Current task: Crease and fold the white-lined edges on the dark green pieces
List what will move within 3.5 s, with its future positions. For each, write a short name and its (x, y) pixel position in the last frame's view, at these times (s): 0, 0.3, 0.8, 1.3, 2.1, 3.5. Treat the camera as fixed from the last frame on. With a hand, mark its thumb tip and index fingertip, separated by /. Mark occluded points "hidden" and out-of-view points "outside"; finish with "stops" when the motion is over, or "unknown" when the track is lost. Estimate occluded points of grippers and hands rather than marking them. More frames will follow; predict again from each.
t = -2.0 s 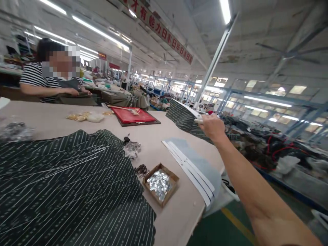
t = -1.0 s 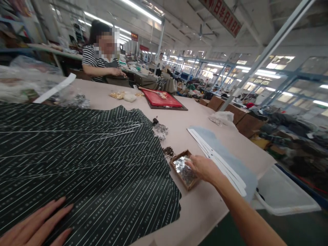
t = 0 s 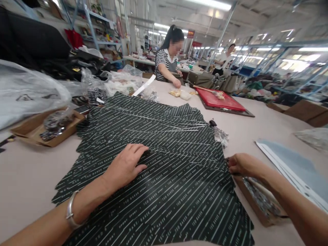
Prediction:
dark green printed fabric piece with white strip: (164, 198) (164, 198) (164, 199) (157, 212) (162, 212) (157, 217)
left hand: (142, 164)/(149, 150) (143, 163)/(150, 149) (144, 167)/(148, 158) (145, 177)/(148, 179) (156, 175)/(157, 177) (161, 185)/(164, 187)
right hand: (233, 171)/(237, 172) (233, 170)/(240, 173) (214, 174)/(220, 180) (181, 188)/(183, 186) (180, 187)/(177, 183) (169, 181)/(168, 183)

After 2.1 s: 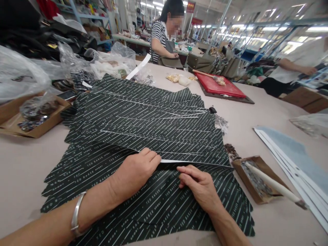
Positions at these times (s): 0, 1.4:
dark green printed fabric piece with white strip: (161, 198) (157, 203)
left hand: (154, 163)/(155, 165) (160, 174)/(164, 175)
right hand: (180, 175)/(176, 171) (168, 169)/(168, 171)

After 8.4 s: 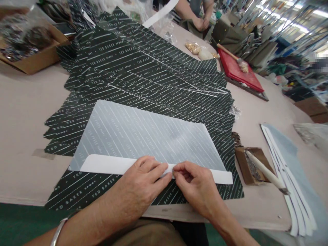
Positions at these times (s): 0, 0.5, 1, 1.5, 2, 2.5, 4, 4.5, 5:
dark green printed fabric piece with white strip: (149, 147) (155, 147) (156, 152) (148, 147) (147, 145) (148, 143) (145, 147) (146, 145) (142, 144)
white-handled hand tool: (266, 172) (279, 169) (302, 165) (204, 176) (196, 170) (197, 172) (185, 190) (127, 205) (169, 185)
left hand: (163, 182)/(172, 175) (159, 180)/(178, 177) (166, 187)/(177, 179) (167, 184)/(176, 178) (166, 185)/(175, 177) (166, 181)/(174, 177) (166, 185)/(171, 180) (165, 184)/(170, 182) (165, 188)/(169, 182)
right hand: (177, 175)/(173, 174) (261, 159)/(254, 153) (286, 169)/(285, 164) (234, 151)/(226, 160) (225, 150)/(222, 155) (240, 160)/(227, 170) (186, 179)/(177, 196) (133, 182)/(136, 196) (177, 162)/(168, 174)

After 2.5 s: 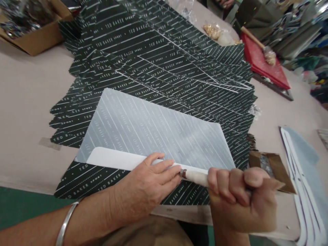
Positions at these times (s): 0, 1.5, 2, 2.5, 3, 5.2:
dark green printed fabric piece with white strip: (156, 140) (150, 149) (143, 147) (137, 148) (124, 156) outside
white-handled hand tool: (213, 180) (210, 217) hidden (191, 211) (164, 236) outside
left hand: (174, 183)/(182, 178) (173, 187)/(179, 181) (171, 184)/(177, 182) (171, 188)/(176, 183) (170, 186)/(168, 188) unknown
right hand: (269, 174)/(251, 184) (204, 193)/(191, 210) (142, 190)/(143, 204) (194, 171)/(181, 182) (195, 184)/(181, 201) (322, 180)/outside

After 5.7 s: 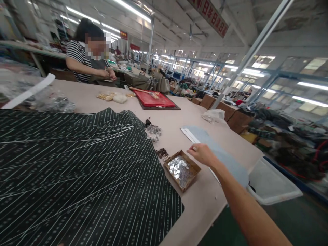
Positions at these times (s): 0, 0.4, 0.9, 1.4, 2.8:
dark green printed fabric piece with white strip: (118, 215) (118, 215) (118, 215) outside outside
white-handled hand tool: (208, 153) (190, 153) (165, 153) (153, 178) (102, 232)
right hand: (189, 149)/(190, 150) (163, 158)/(166, 155) (165, 161)/(166, 163) (129, 185)/(140, 180) (73, 238)/(76, 239)

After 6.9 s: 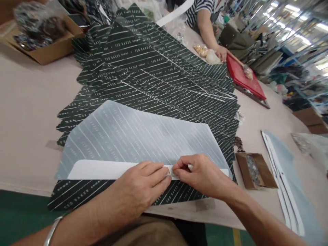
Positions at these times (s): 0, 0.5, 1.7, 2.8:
white-handled hand tool: (190, 167) (193, 162) (202, 173) (177, 171)
right hand: (178, 172)/(173, 177) (177, 159)/(176, 168) (216, 155)/(206, 165) (159, 157)/(157, 172)

